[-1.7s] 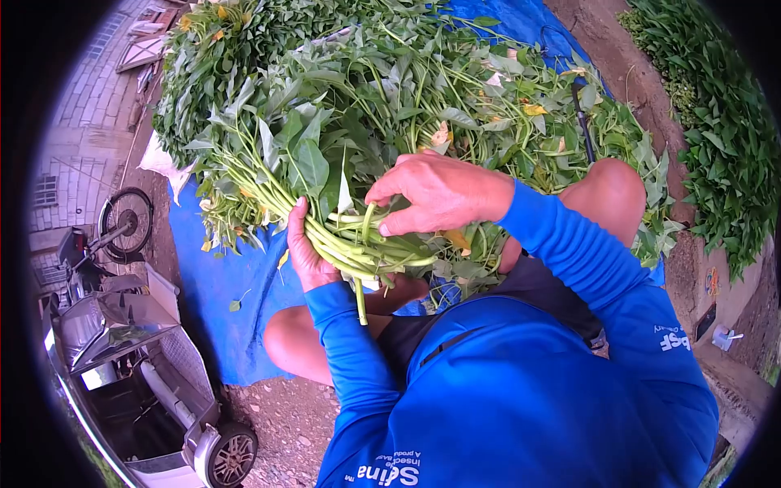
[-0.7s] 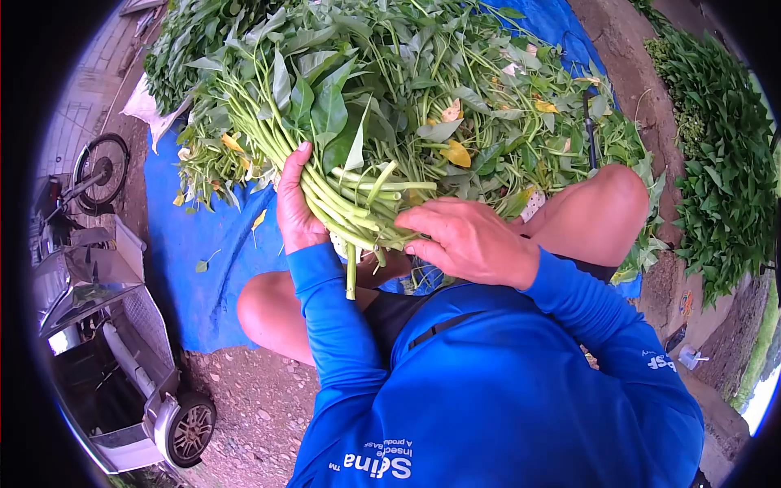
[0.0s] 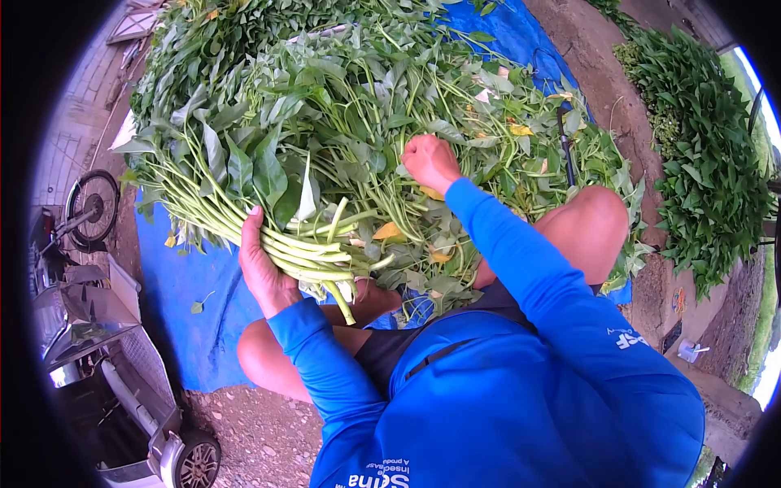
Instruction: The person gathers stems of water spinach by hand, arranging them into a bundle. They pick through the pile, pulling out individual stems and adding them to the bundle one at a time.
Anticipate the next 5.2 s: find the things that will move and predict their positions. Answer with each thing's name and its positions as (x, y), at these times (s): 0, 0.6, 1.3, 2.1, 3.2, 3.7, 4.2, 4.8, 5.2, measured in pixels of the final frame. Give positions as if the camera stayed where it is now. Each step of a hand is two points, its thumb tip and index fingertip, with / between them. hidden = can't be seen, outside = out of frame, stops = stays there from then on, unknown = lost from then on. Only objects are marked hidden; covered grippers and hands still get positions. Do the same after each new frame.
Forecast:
bundle of water spinach: (234, 201) (256, 176) (290, 190) (276, 186) (270, 176) (235, 191) (213, 199) (223, 207) (227, 204)
water spinach stem with yellowed leaf: (400, 144) (431, 61) (306, 164) (281, 167) (285, 154) hidden hidden hidden hidden
left hand: (255, 210)/(258, 203) (293, 198)/(295, 193) (332, 202)/(340, 198) (312, 200)/(319, 189) (314, 197)/(300, 183) (270, 208)/(274, 202) (243, 213)/(249, 209) (255, 217)/(260, 210) (264, 216)/(264, 208)
right hand: (404, 156)/(408, 155) (448, 94)/(444, 88) (362, 214)/(357, 200) (407, 220)/(403, 213) (397, 268)/(411, 267) (448, 140)/(444, 140) (390, 211)/(397, 166) (437, 185)/(446, 168) (403, 187)/(411, 187)

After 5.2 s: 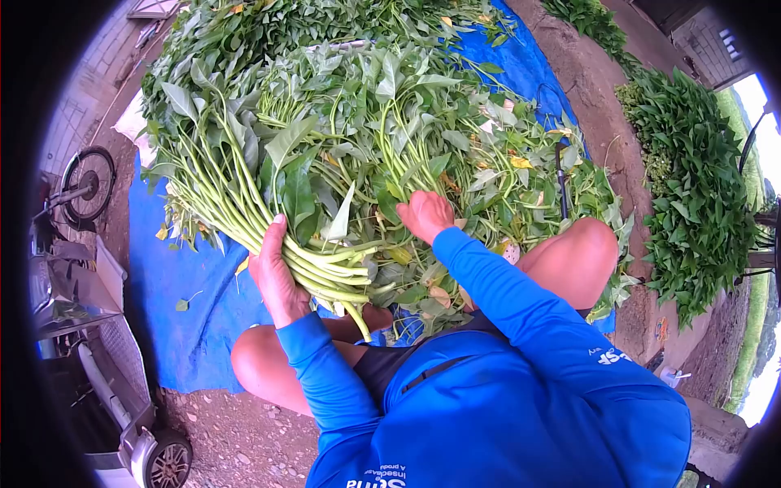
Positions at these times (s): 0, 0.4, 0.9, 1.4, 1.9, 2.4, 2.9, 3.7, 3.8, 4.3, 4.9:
bundle of water spinach: (242, 201) (258, 199) (279, 192) (300, 203) (308, 203) (325, 198) (319, 192) (315, 194) (313, 195) (314, 195) (309, 201)
long curved water spinach stem: (404, 177) (415, 166) (448, 112) (332, 194) (340, 190) (351, 202) (349, 182) (403, 145) (420, 142) (357, 190) (332, 215)
left hand: (278, 219)/(277, 211) (295, 220)/(292, 212) (324, 213)/(316, 205) (343, 215)/(342, 209) (347, 219)/(354, 213) (368, 231)/(358, 222) (368, 230)/(353, 219) (365, 227)/(351, 218) (364, 227)/(349, 219) (364, 224)/(351, 216) (354, 228)/(343, 220)
right hand: (408, 208)/(416, 209) (433, 183)/(425, 181) (470, 156)/(456, 140) (389, 213)/(385, 206) (397, 199)/(402, 205) (383, 258)/(393, 269) (350, 185)/(355, 176) (393, 142)/(406, 133) (413, 124)/(425, 115) (345, 187)/(349, 179) (406, 221)/(419, 218)

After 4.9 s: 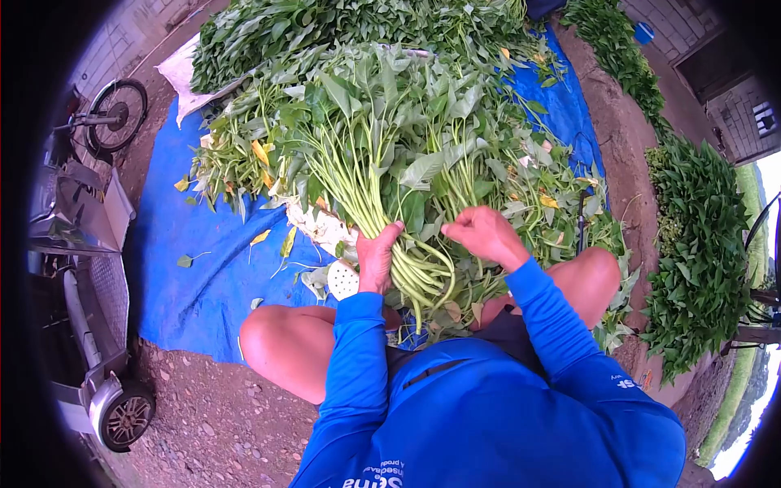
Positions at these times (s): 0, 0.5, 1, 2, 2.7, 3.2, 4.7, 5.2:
bundle of water spinach: (360, 189) (363, 185) (363, 178) (365, 182) (318, 172) (315, 178) (330, 180) (331, 180)
thick water spinach stem: hidden hidden hidden hidden hidden (465, 179) (517, 67) (501, 102)
left hand: (399, 225)/(387, 216) (402, 220)/(392, 214) (402, 219)/(390, 210) (408, 226)/(396, 211) (359, 205)/(347, 196) (357, 208)/(349, 202) (373, 211)/(361, 202) (375, 211)/(366, 203)
right hand: (450, 230)/(461, 230) (460, 266)/(456, 268) (464, 323)/(473, 316) (393, 191)/(397, 193) (472, 193)/(468, 190) (457, 196)/(467, 200) (525, 122)/(522, 118) (521, 142)/(518, 141)

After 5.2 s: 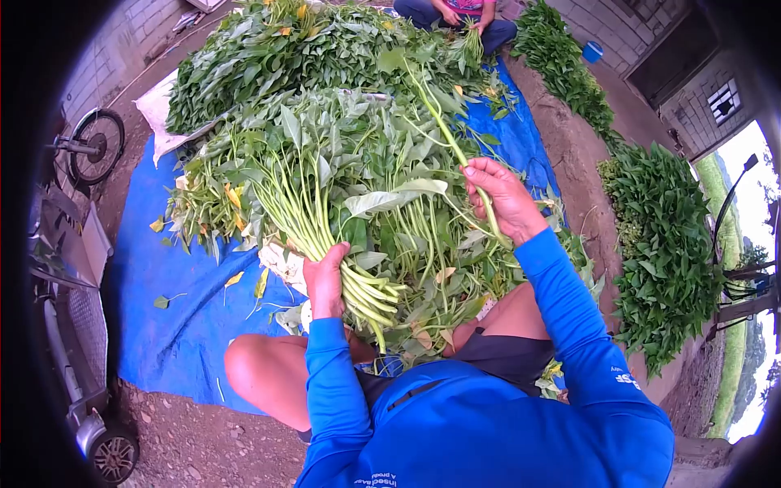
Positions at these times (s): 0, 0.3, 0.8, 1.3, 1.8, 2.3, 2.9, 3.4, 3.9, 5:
bundle of water spinach: (303, 217) (308, 221) (315, 228) (315, 235) (310, 229) (309, 226) (306, 224) (309, 222) (304, 230) (294, 216)
thick water spinach stem: (449, 137) (430, 171) (346, 229) (336, 238) (330, 231) (346, 219) (321, 217) (338, 205) (313, 221) (292, 209)
left hand: (344, 244)/(335, 238) (347, 246)/(337, 238) (354, 250)/(355, 245) (358, 262)/(348, 257) (361, 261)/(339, 253) (354, 256)/(339, 249) (359, 266)/(342, 254) (356, 255)/(342, 247) (345, 253)/(338, 251) (331, 246)/(331, 248)
right hand: (468, 170)/(466, 170) (444, 205)/(445, 201) (374, 252)/(376, 252) (366, 269)/(369, 264) (335, 240)/(340, 237) (334, 220)/(339, 224) (311, 221)/(312, 221) (339, 223)/(343, 198) (356, 205)/(356, 190) (415, 300)/(409, 289)

